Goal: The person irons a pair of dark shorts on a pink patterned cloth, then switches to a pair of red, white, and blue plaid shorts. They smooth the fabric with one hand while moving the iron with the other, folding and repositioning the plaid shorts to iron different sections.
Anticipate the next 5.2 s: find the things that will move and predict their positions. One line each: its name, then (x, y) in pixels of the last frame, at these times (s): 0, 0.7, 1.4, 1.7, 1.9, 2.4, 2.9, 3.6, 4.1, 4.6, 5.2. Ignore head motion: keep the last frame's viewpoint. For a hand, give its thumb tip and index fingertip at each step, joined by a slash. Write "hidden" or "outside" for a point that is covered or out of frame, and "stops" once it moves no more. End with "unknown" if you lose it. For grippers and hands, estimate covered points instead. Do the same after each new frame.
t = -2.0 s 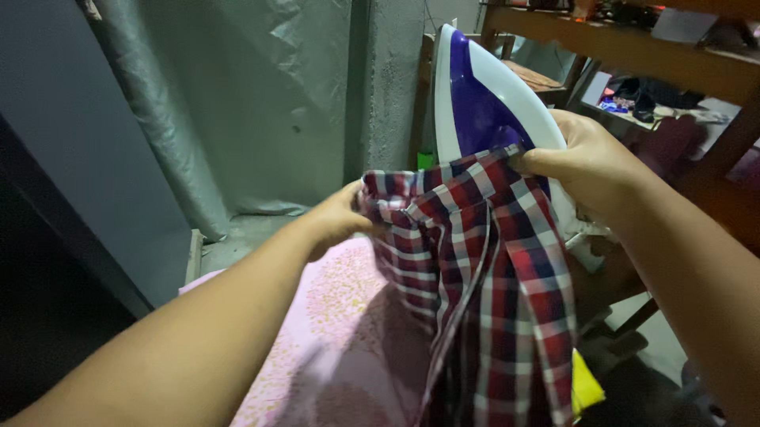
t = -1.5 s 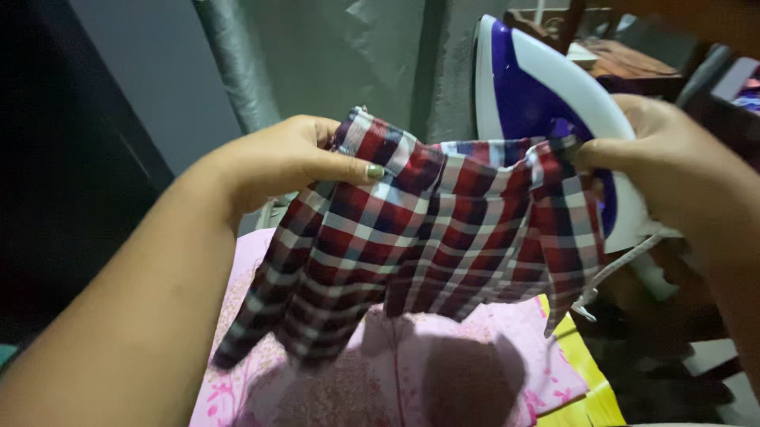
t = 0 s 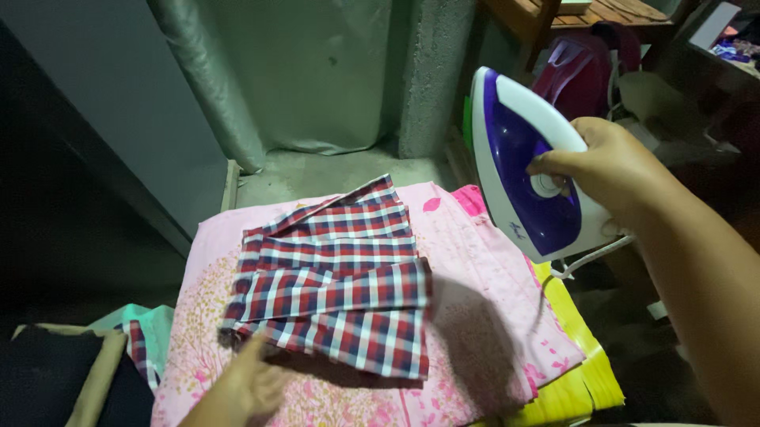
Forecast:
red, white and blue plaid shorts: (335, 279) (339, 285) (406, 265) (428, 238) (428, 238) (428, 238) (428, 238) (281, 278) (322, 278) (411, 201) (280, 311)
purple and white iron: (537, 172) (534, 232) (573, 183) (616, 144) (578, 192) (546, 238) (531, 249) (440, 281) stops
left hand: (266, 328)/(271, 359) (238, 306)/(246, 315) (435, 277)/(424, 286) (496, 234)/(479, 221) (503, 247)/(488, 232) (493, 278)/(486, 260) (370, 274)/(360, 260) (268, 283)/(275, 293) (242, 223)/(248, 209) (317, 103)/(324, 82) (237, 328)/(227, 323)
right hand: (543, 172)/(558, 163) (526, 253)/(527, 237) (563, 214)/(566, 199) (619, 181)/(633, 157) (576, 223)/(584, 201) (523, 274)/(536, 253) (523, 290)/(544, 278) (251, 340)/(252, 267) (338, 201)/(341, 188) (411, 163)/(419, 139) (334, 359)/(344, 334)

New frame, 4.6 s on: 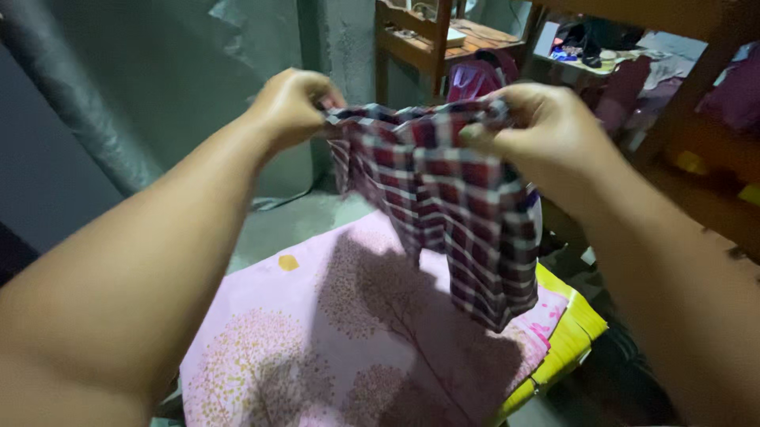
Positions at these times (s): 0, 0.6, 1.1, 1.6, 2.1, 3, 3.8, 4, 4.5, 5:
red, white and blue plaid shorts: (439, 190) (346, 320) (358, 324) (375, 319) (347, 338) (358, 323) stops
purple and white iron: (499, 233) (499, 233) (499, 233) (520, 199) (475, 314) (381, 414) (480, 394) (462, 392) (462, 386) (518, 374)
left hand: (333, 131)/(334, 112) (264, 378)/(248, 379) (297, 410)/(297, 420) (289, 398)/(289, 409) outside (283, 407)/(282, 414) (270, 411)/(261, 420) (288, 398)/(252, 393) (334, 413)/(307, 375) (317, 415)/(299, 376)
right hand: (472, 144)/(469, 127) (401, 350)/(396, 331) (494, 311)/(510, 322) (522, 219)/(532, 213) (435, 302)/(395, 280) (374, 386)/(340, 369) (463, 372)/(427, 357) (446, 376)/(410, 360) (448, 375)/(413, 359) (508, 354)/(469, 336)

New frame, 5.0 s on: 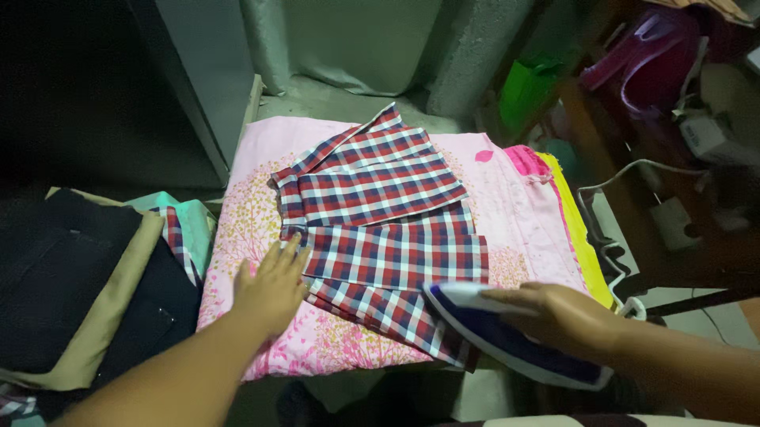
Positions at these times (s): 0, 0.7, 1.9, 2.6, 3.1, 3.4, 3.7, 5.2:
purple and white iron: (517, 332) (414, 325) (368, 271) (432, 285) (475, 274) (481, 274) (495, 272) (358, 228)
left hand: (305, 285)/(304, 247) (293, 292)/(293, 251) (301, 302)/(288, 254) (296, 301)/(286, 252) (292, 301)/(286, 254) (291, 302)/(283, 254) (286, 311)/(281, 255) (304, 267)/(287, 209)
right hand: (506, 326)/(475, 292) (401, 315)/(374, 281) (353, 252)/(331, 223) (420, 259)/(408, 228) (463, 250)/(450, 218) (472, 251)/(460, 221) (481, 247)/(471, 218) (350, 206)/(344, 174)

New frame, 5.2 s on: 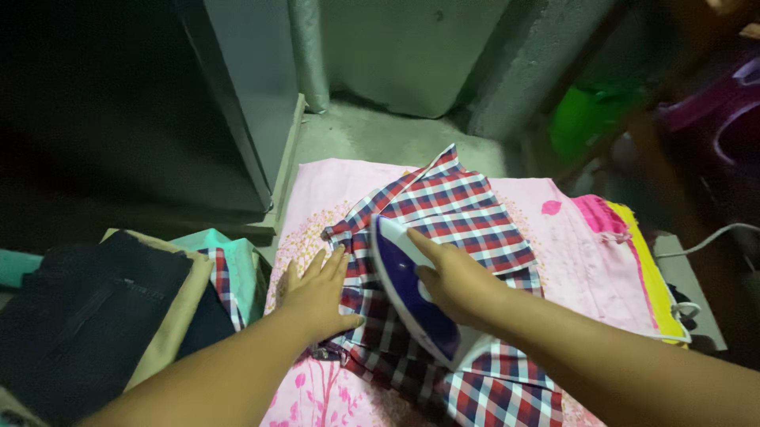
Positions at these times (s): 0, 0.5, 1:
purple and white iron: (425, 293) (423, 288) (437, 275)
left hand: (358, 325)/(343, 257) (356, 323)/(341, 257) (355, 325)/(361, 260)
right hand: (422, 273)/(413, 232) (420, 269)/(409, 232) (434, 253)/(429, 218)

